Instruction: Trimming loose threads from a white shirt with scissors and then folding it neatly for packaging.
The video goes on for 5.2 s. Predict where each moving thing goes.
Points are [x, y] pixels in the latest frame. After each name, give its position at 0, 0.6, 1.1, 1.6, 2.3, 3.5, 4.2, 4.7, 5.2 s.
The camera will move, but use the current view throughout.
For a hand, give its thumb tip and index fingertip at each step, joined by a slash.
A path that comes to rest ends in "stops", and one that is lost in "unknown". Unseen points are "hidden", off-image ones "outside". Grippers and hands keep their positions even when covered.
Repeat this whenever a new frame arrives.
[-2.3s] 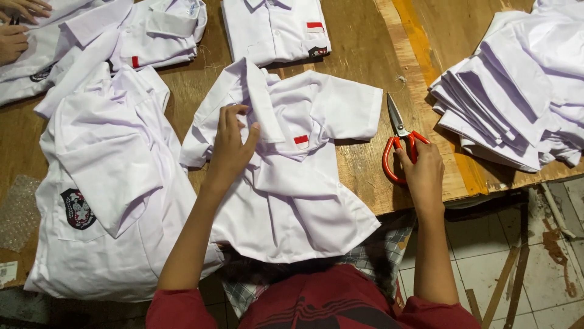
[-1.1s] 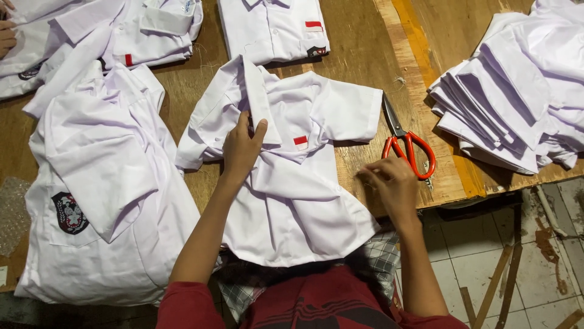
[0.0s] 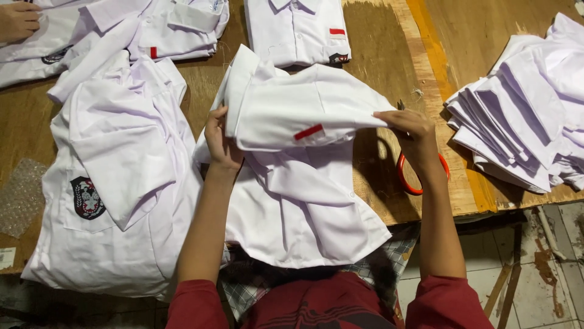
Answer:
white short-sleeved shirt: [292, 155] [297, 173] [294, 181] [288, 177] [292, 173] [297, 171] [309, 144] stops
left hand: [226, 108]/[234, 100] [267, 140]/[274, 138] [279, 167]/[285, 165] [282, 139]/[269, 152] [253, 127]/[263, 125] [266, 117]/[283, 112] [298, 45]/[294, 68] [262, 77]/[253, 77] [260, 42]/[255, 25]
right hand: [386, 124]/[374, 119] [373, 171]/[358, 166] [285, 147]/[296, 137] [279, 150]/[281, 150] [329, 100]/[317, 83] [309, 137]/[309, 92] [385, 47]/[383, 37] [321, 178]/[331, 182] [284, 195]/[286, 177]

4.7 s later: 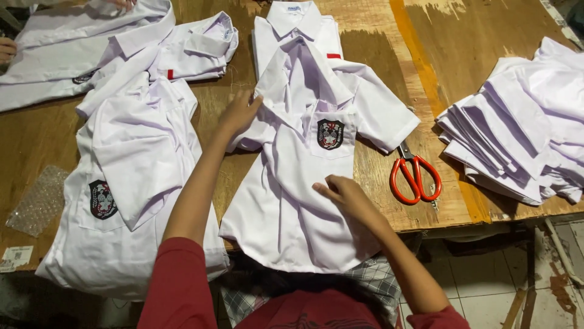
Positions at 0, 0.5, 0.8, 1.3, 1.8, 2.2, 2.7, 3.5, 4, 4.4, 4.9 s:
white short-sleeved shirt: [306, 157] [304, 153] [297, 157] [297, 159] [302, 161] [302, 163] [311, 163] [319, 167] [319, 158] [313, 157] [310, 153]
left hand: [263, 97]/[255, 97] [261, 66]/[257, 52] [269, 43]/[272, 28] [256, 131]/[244, 134] [267, 166]/[257, 169] [281, 193]/[268, 190] [243, 177]/[234, 160] [284, 204]/[299, 201] [239, 123]/[239, 130] [215, 113]/[216, 114] [237, 112]/[236, 121]
right hand: [315, 188]/[326, 193] [278, 201]/[281, 185] [255, 190]/[257, 191] [343, 159]/[355, 169] [336, 176]/[352, 185] [340, 188]/[342, 185] [392, 171]/[394, 165] [294, 165]/[289, 173] [310, 169]/[303, 154] [310, 181]/[326, 153] [299, 163]/[301, 154]

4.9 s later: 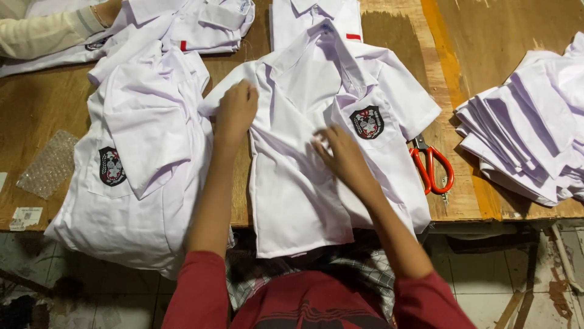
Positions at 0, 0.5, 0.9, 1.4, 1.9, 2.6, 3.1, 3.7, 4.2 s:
left hand: [252, 87]/[250, 97] [289, 127]/[278, 103] [287, 124]/[277, 102] [290, 133]/[282, 112] [257, 57]/[254, 47] [246, 71]/[228, 73] [230, 65]/[216, 73] [215, 66]/[212, 54] [231, 114]/[217, 111]
right hand: [312, 144]/[314, 135] [276, 78]/[296, 55] [320, 36]/[325, 34] [321, 46]/[320, 36] [288, 107]/[280, 91] [298, 112]/[302, 90] [299, 82]/[308, 60] [307, 93]/[313, 78] [295, 102]/[283, 84]

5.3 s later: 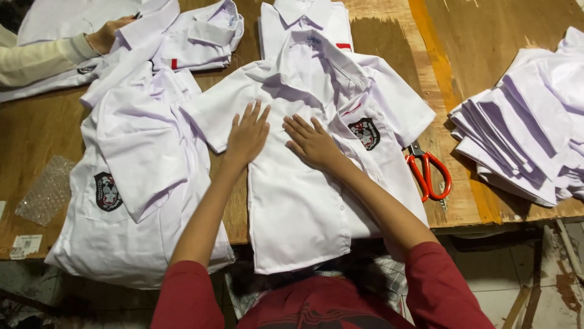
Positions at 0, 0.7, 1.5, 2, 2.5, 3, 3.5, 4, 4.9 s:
left hand: [267, 124]/[269, 106] [255, 122]/[265, 109] [218, 171]/[225, 161] [266, 167]/[269, 147] [276, 159]/[274, 137] [370, 91]/[339, 73] [298, 49]/[293, 43] [301, 79]/[298, 70] [316, 62]/[306, 62]
right hand: [287, 143]/[284, 124] [264, 171]/[264, 167] [313, 162]/[310, 158] [280, 208]/[267, 189] [347, 174]/[343, 166] [368, 204]/[378, 191] [339, 225]/[326, 190] [305, 222]/[310, 196] [358, 69]/[371, 62]

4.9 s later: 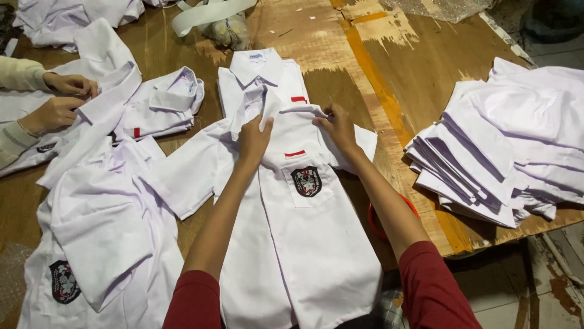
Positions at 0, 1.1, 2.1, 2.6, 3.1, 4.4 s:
left hand: [272, 118]/[263, 118] [268, 115]/[266, 112] [282, 178]/[284, 161] [279, 179]/[284, 173] [273, 184]/[282, 174] [297, 190]/[288, 189]
right hand: [311, 120]/[323, 112] [315, 150]/[313, 133] [305, 202]/[297, 191] [307, 200]/[306, 192] [299, 187]/[300, 184] [375, 212]/[395, 205]

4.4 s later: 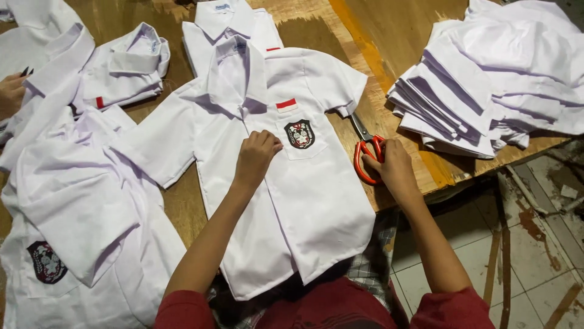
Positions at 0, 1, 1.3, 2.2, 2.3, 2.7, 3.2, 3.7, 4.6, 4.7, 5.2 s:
red-handled scissors: [368, 141] [323, 139] [311, 133] [321, 131] [328, 130] [337, 143] [333, 149] [333, 148] [328, 149] stops
left hand: [282, 145]/[273, 145] [361, 209]/[342, 176] [368, 291]/[374, 272] [279, 154]/[279, 148] [278, 150]/[274, 145] [280, 146]/[274, 146] [280, 143]/[275, 143] [281, 146]/[275, 148] stops
right hand: [362, 159]/[381, 150] [331, 155]/[336, 137] [317, 145]/[324, 129] [333, 146]/[334, 121] [336, 146]/[341, 120] [352, 164]/[352, 135] [350, 167]/[350, 143] [348, 164]/[348, 140] [342, 165]/[342, 141] stops

